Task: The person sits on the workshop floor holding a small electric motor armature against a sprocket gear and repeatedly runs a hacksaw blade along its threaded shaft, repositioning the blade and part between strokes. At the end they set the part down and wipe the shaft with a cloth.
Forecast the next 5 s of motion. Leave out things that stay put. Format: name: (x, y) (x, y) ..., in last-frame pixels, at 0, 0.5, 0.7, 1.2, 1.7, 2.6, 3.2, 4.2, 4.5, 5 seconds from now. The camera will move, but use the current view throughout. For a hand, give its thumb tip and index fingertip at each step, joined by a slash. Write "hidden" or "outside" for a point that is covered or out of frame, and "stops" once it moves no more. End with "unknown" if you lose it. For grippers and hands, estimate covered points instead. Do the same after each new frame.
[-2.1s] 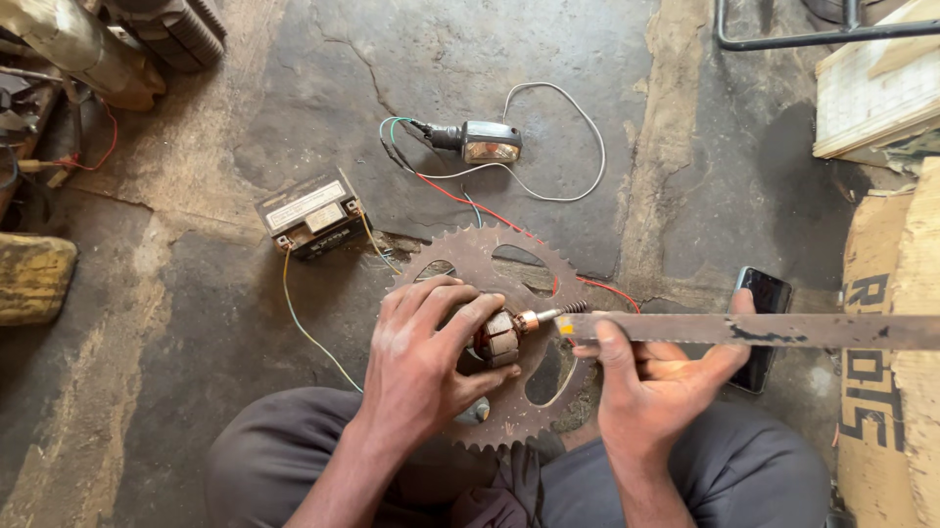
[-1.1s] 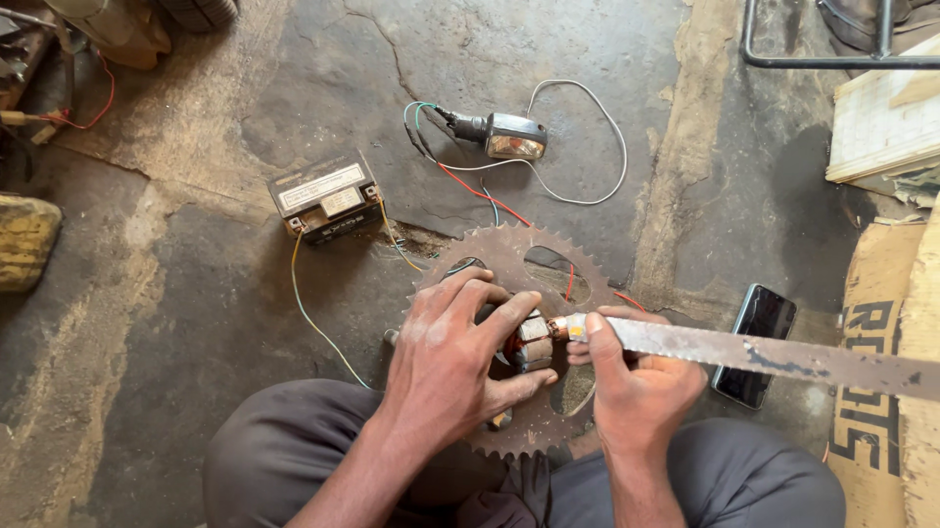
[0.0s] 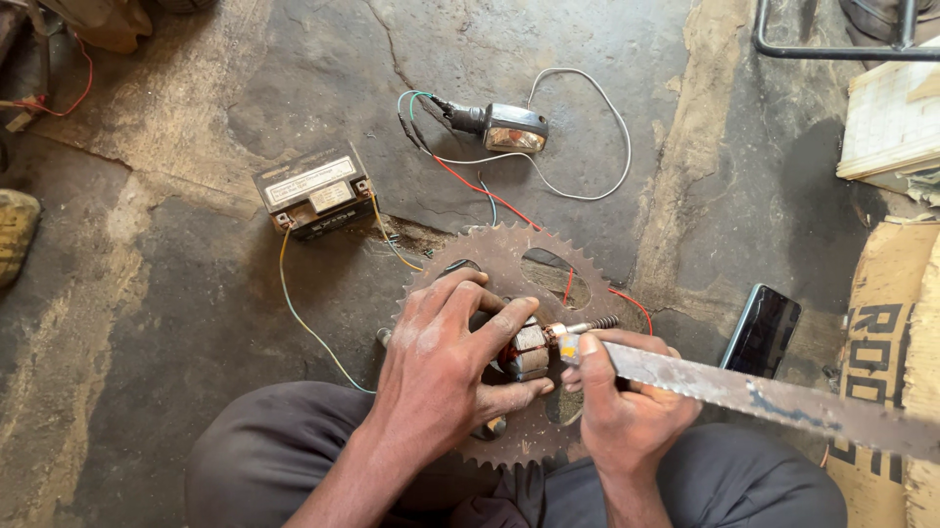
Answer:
long hacksaw blade: (764, 399) (772, 397) (774, 393) (794, 370) (728, 330) (730, 380) (750, 315) hidden hidden hidden
small motor armature: (530, 351) (535, 352) (532, 349) (533, 317) (482, 301) (475, 372) (470, 358) (478, 369) stops
rusty sprocket gear: (511, 346) (516, 351) (515, 351) (523, 330) (478, 315) (465, 370) (462, 359) (466, 377) stops
left hand: (542, 388)/(528, 298) (541, 395)/(530, 302) (540, 392)/(528, 302) (524, 381)/(471, 238) (479, 368)/(423, 253) (467, 417)/(466, 335) (475, 401)/(454, 324) (491, 410)/(463, 327) (493, 416)/(467, 330) (489, 417)/(462, 333)
right hand: (590, 339)/(594, 337) (592, 338)/(596, 335) (596, 334)/(602, 329) (650, 303)/(648, 296) (598, 268)/(596, 262) (566, 338)/(572, 329) (552, 331)/(553, 327) (847, 360)/(884, 345) (748, 292)/(863, 287) (744, 300)/(866, 308)

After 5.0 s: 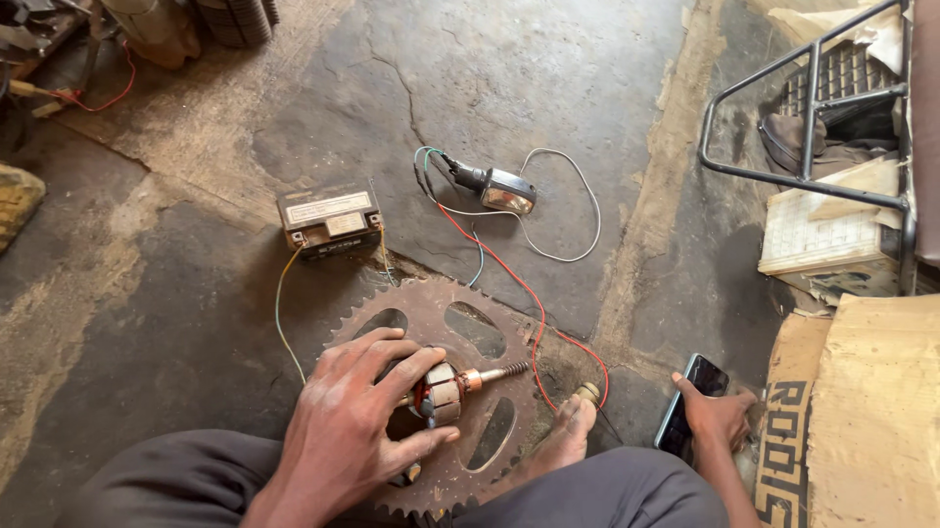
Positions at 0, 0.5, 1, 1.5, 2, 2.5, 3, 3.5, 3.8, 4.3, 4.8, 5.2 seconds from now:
long hacksaw blade: hidden hidden hidden hidden hidden (595, 483) (667, 327) (646, 303) (648, 286) (647, 283) (650, 283) (645, 268)
small motor armature: (444, 392) (442, 392) (443, 388) (449, 375) (450, 368) (447, 376) (443, 387) stops
left hand: (447, 433)/(435, 351) (446, 434)/(434, 350) (449, 431)/(435, 345) (453, 419)/(444, 336) (455, 414)/(443, 332) (447, 422)/(441, 339) (443, 432)/(438, 342) (445, 441)/(439, 349) (448, 440)/(439, 348) stops
right hand: (665, 365)/(758, 381) (665, 366)/(761, 394) (662, 365)/(780, 401) (573, 386)/(593, 351) (487, 394)/(475, 390) (578, 447)/(567, 460) (562, 356)/(578, 342) (508, 365)/(538, 339) (508, 363)/(533, 334) (510, 359)/(532, 331) (513, 353)/(533, 326) (504, 356)/(523, 329)

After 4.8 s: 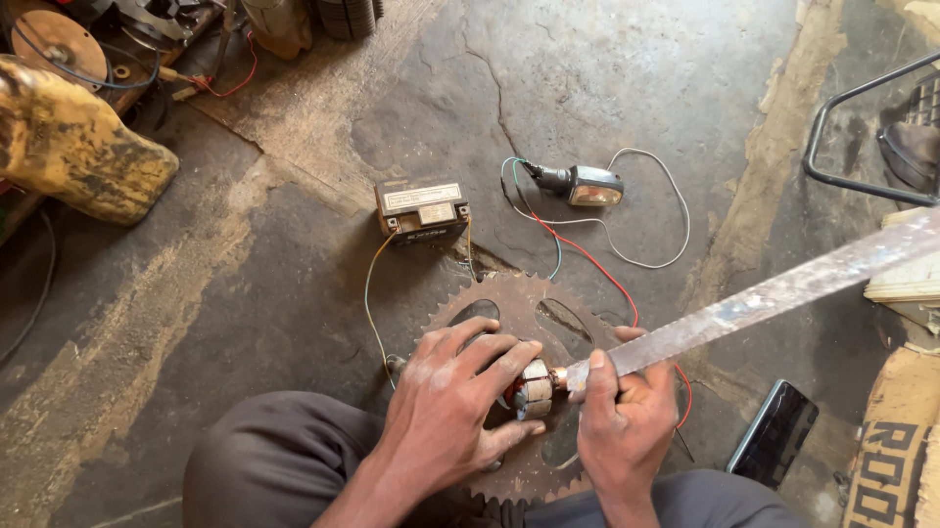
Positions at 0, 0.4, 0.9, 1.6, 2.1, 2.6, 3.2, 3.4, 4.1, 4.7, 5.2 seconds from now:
long hacksaw blade: (764, 301) (759, 284) (762, 303) (774, 335) (768, 333) (767, 306) (734, 245) (720, 247) (783, 321) (770, 286) (764, 270)
right hand: (601, 359)/(623, 333) (590, 360)/(611, 335) (599, 358)/(622, 336) (602, 365)/(633, 346) (596, 365)/(625, 345) (614, 351)/(634, 329) (586, 352)/(600, 315) (585, 347)/(601, 309) (609, 346)/(635, 322) (599, 359)/(629, 324) (604, 351)/(627, 317)

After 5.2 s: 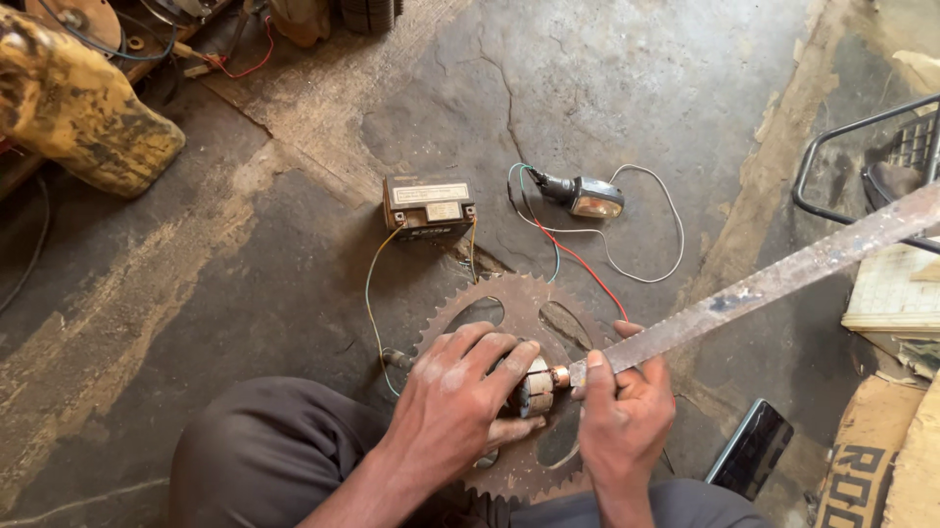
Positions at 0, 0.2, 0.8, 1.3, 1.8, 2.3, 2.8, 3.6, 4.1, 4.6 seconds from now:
long hacksaw blade: (756, 292) (743, 269) (766, 291) (756, 298) (771, 288) (766, 283) (747, 290) (739, 266) (764, 274) (768, 289)

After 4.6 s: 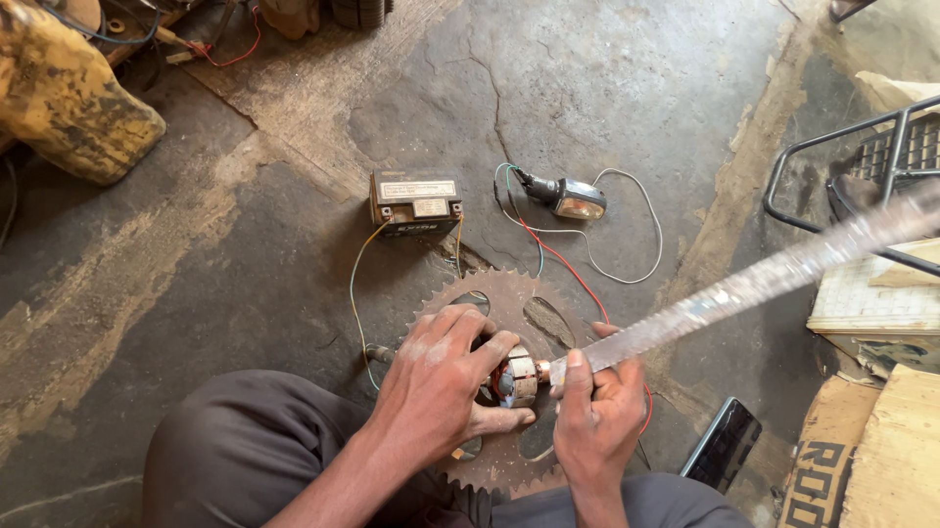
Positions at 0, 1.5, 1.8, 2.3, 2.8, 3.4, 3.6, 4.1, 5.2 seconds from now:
long hacksaw blade: (742, 290) (714, 271) (710, 279) (674, 255) (637, 233) (665, 255) (715, 290) (732, 359) (748, 398)
right hand: (577, 358)/(601, 329) (577, 348)/(599, 317) (574, 350)/(597, 318) (565, 347)/(582, 310) (565, 345)/(572, 304) (584, 347)/(596, 302) (586, 359)/(607, 332) (579, 356)/(604, 348) (574, 359)/(603, 353)

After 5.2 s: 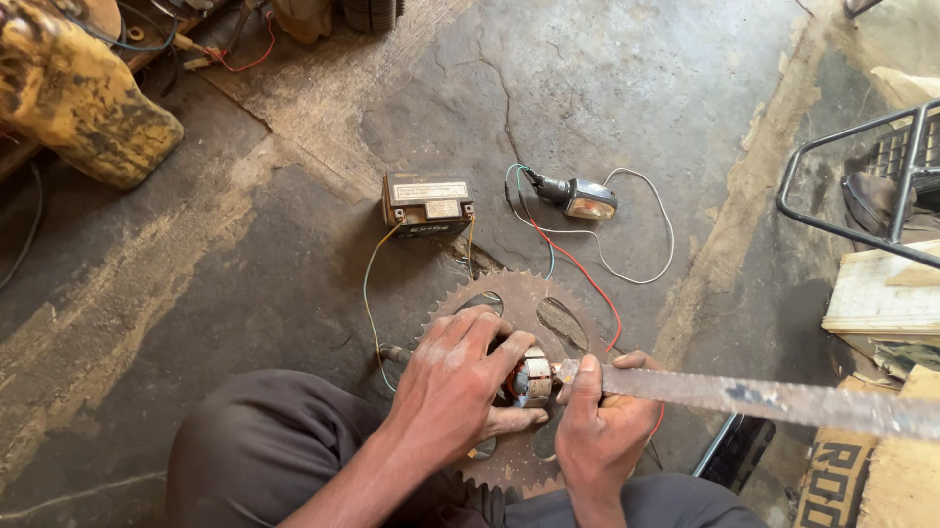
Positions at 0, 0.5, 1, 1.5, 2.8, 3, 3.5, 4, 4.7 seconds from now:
long hacksaw blade: (764, 399) (764, 401) (765, 382) (771, 391) (764, 401) (768, 397) (752, 358) (725, 315) (708, 262)
right hand: (586, 360)/(616, 354) (589, 361)/(620, 356) (586, 358)/(610, 353) (601, 361)/(633, 356) (624, 389)/(645, 374) (609, 379)/(639, 363) (595, 361)/(620, 342) (588, 350)/(624, 309) (589, 343)/(622, 298)

